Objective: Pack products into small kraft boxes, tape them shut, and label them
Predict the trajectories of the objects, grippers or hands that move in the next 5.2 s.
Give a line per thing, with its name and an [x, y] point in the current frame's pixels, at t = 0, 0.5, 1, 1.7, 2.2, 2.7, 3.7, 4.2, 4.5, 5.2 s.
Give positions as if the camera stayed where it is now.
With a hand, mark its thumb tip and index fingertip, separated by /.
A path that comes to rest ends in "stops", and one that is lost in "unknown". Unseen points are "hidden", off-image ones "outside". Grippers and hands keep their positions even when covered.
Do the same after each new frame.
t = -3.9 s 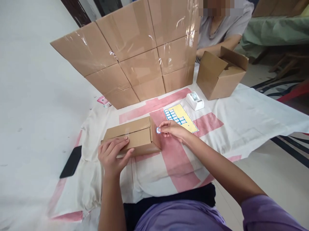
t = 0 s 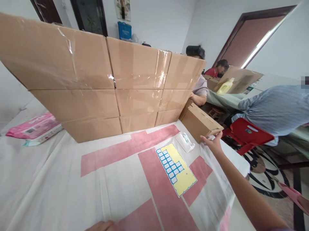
small kraft box, already closed: [202, 123] [191, 114] stops
small kraft box with folding flaps: hidden hidden [14, 94] outside outside [133, 216] [121, 192] [123, 188] [129, 183] [116, 200]
pink wet wipes pack: [35, 129] [35, 129] [37, 122] outside hidden hidden [105, 207] [113, 198] [120, 190] [120, 190]
small blue-edged white label: [211, 137] [203, 129] [196, 121] stops
right hand: [199, 136]/[218, 129] [186, 124]/[188, 125] [30, 145]/[24, 130] [5, 101]/[8, 104] [76, 153]/[84, 162] [172, 183]/[166, 189] [123, 203]/[111, 192] [118, 210]/[98, 196] [137, 180]/[122, 187] [157, 177]/[156, 158]

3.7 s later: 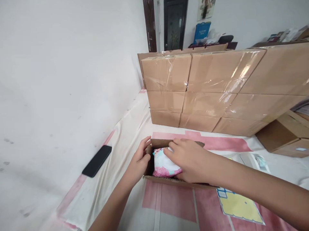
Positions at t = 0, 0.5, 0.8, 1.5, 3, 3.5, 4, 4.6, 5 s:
small kraft box with folding flaps: [175, 164] [175, 163] [179, 164] [168, 168] [162, 162] stops
white tape dispenser: [259, 164] [259, 164] [259, 164] [259, 164] [259, 164] [263, 168] [263, 168] stops
strip of clear tape: hidden hidden hidden hidden hidden hidden hidden [280, 182] [288, 189]
left hand: [149, 156]/[151, 137] [150, 152]/[152, 135] [149, 148]/[147, 137] [152, 152]/[154, 154] unknown
right hand: [177, 169]/[172, 158] [169, 174]/[160, 158] [193, 156]/[183, 155] [206, 172]/[208, 157] [267, 169]/[267, 176] [269, 169]/[272, 178] [276, 173]/[281, 182] [281, 185]/[295, 199] [297, 195]/[305, 207]

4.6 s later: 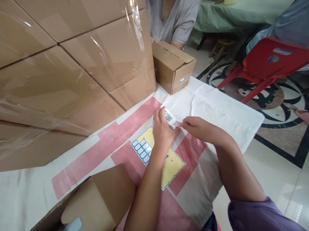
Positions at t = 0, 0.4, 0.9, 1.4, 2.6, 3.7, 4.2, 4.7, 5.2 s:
small kraft box with folding flaps: [89, 204] [89, 204] [89, 204] [89, 204] [89, 204] [89, 204] [89, 204] [99, 192] [104, 183]
strip of clear tape: [180, 124] [184, 127] [185, 129] [184, 129] [185, 129] [187, 142] outside outside outside
left hand: [178, 123]/[166, 107] [179, 125]/[165, 107] [179, 125]/[166, 107] [177, 122]/[163, 105] [176, 122]/[163, 106] [171, 121]/[160, 106] unknown
right hand: [181, 125]/[190, 131] [189, 128]/[195, 135] [191, 132]/[195, 138] [188, 132]/[191, 138] [188, 133]/[190, 139] [191, 145]/[195, 152] outside unknown

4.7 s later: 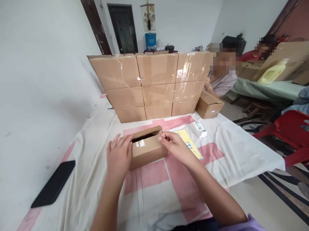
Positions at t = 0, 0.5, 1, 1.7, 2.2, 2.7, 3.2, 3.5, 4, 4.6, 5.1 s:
strip of clear tape: [158, 137] [148, 138] [144, 143] [143, 144] [143, 143] [144, 145] stops
left hand: [130, 143]/[132, 134] [145, 151]/[140, 141] [145, 153]/[135, 143] [146, 152]/[137, 143] [144, 151]/[138, 143] [141, 149]/[141, 139] [141, 150]/[140, 141] [140, 150]/[140, 141] [141, 150]/[142, 138] [141, 150]/[143, 140] [141, 150]/[143, 141]
right hand: [159, 137]/[166, 144] [150, 136]/[155, 145] [148, 142]/[149, 148] [148, 142]/[150, 149] [148, 142]/[149, 147] [146, 141]/[149, 147] [149, 141]/[149, 148] [148, 140]/[148, 146] [148, 141]/[148, 148] [147, 141]/[148, 146] [150, 145]/[152, 147]

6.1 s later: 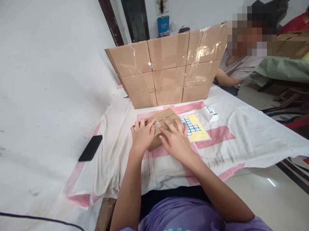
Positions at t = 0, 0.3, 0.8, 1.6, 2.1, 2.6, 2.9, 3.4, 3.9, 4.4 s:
yellow label sheet: [194, 128] [194, 128] [194, 128] [191, 129] [196, 126] [197, 132] [198, 132] [197, 133] [197, 134] [197, 136]
left hand: [152, 126]/[155, 119] [153, 126]/[156, 120] [160, 136]/[154, 122] [202, 148]/[200, 132] [201, 143]/[194, 122] [192, 133]/[185, 126] [188, 130]/[187, 126] [187, 129]/[186, 128] [187, 129]/[187, 129] [186, 129]/[187, 131]
right hand: [161, 135]/[159, 127] [162, 136]/[160, 128] [194, 134]/[191, 128] [201, 111]/[199, 112] [195, 121]/[192, 122] [191, 125]/[190, 129] stops

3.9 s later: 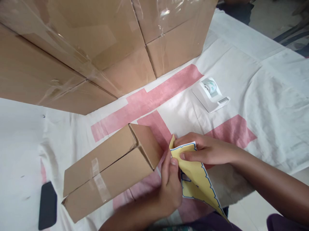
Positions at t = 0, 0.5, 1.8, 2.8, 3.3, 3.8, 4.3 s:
small kraft box with folding flaps: [112, 171] [112, 171] [112, 171] [112, 170] [112, 169] [117, 167] [116, 167]
yellow label sheet: [195, 175] [195, 175] [196, 135] [197, 131] stops
strip of clear tape: [99, 179] [99, 179] [99, 179] [91, 185] [88, 187] [94, 183] [93, 183]
small blue-edged white label: hidden hidden [180, 156] [167, 146] [156, 138] [153, 136] hidden
left hand: [173, 156]/[174, 142] [171, 155]/[175, 145] [176, 160]/[180, 161] unknown
right hand: [180, 158]/[179, 163] [181, 157]/[179, 162] [189, 116]/[188, 96] [169, 146]/[168, 149] [161, 140]/[155, 141] [162, 138]/[152, 140] [160, 142]/[151, 144]

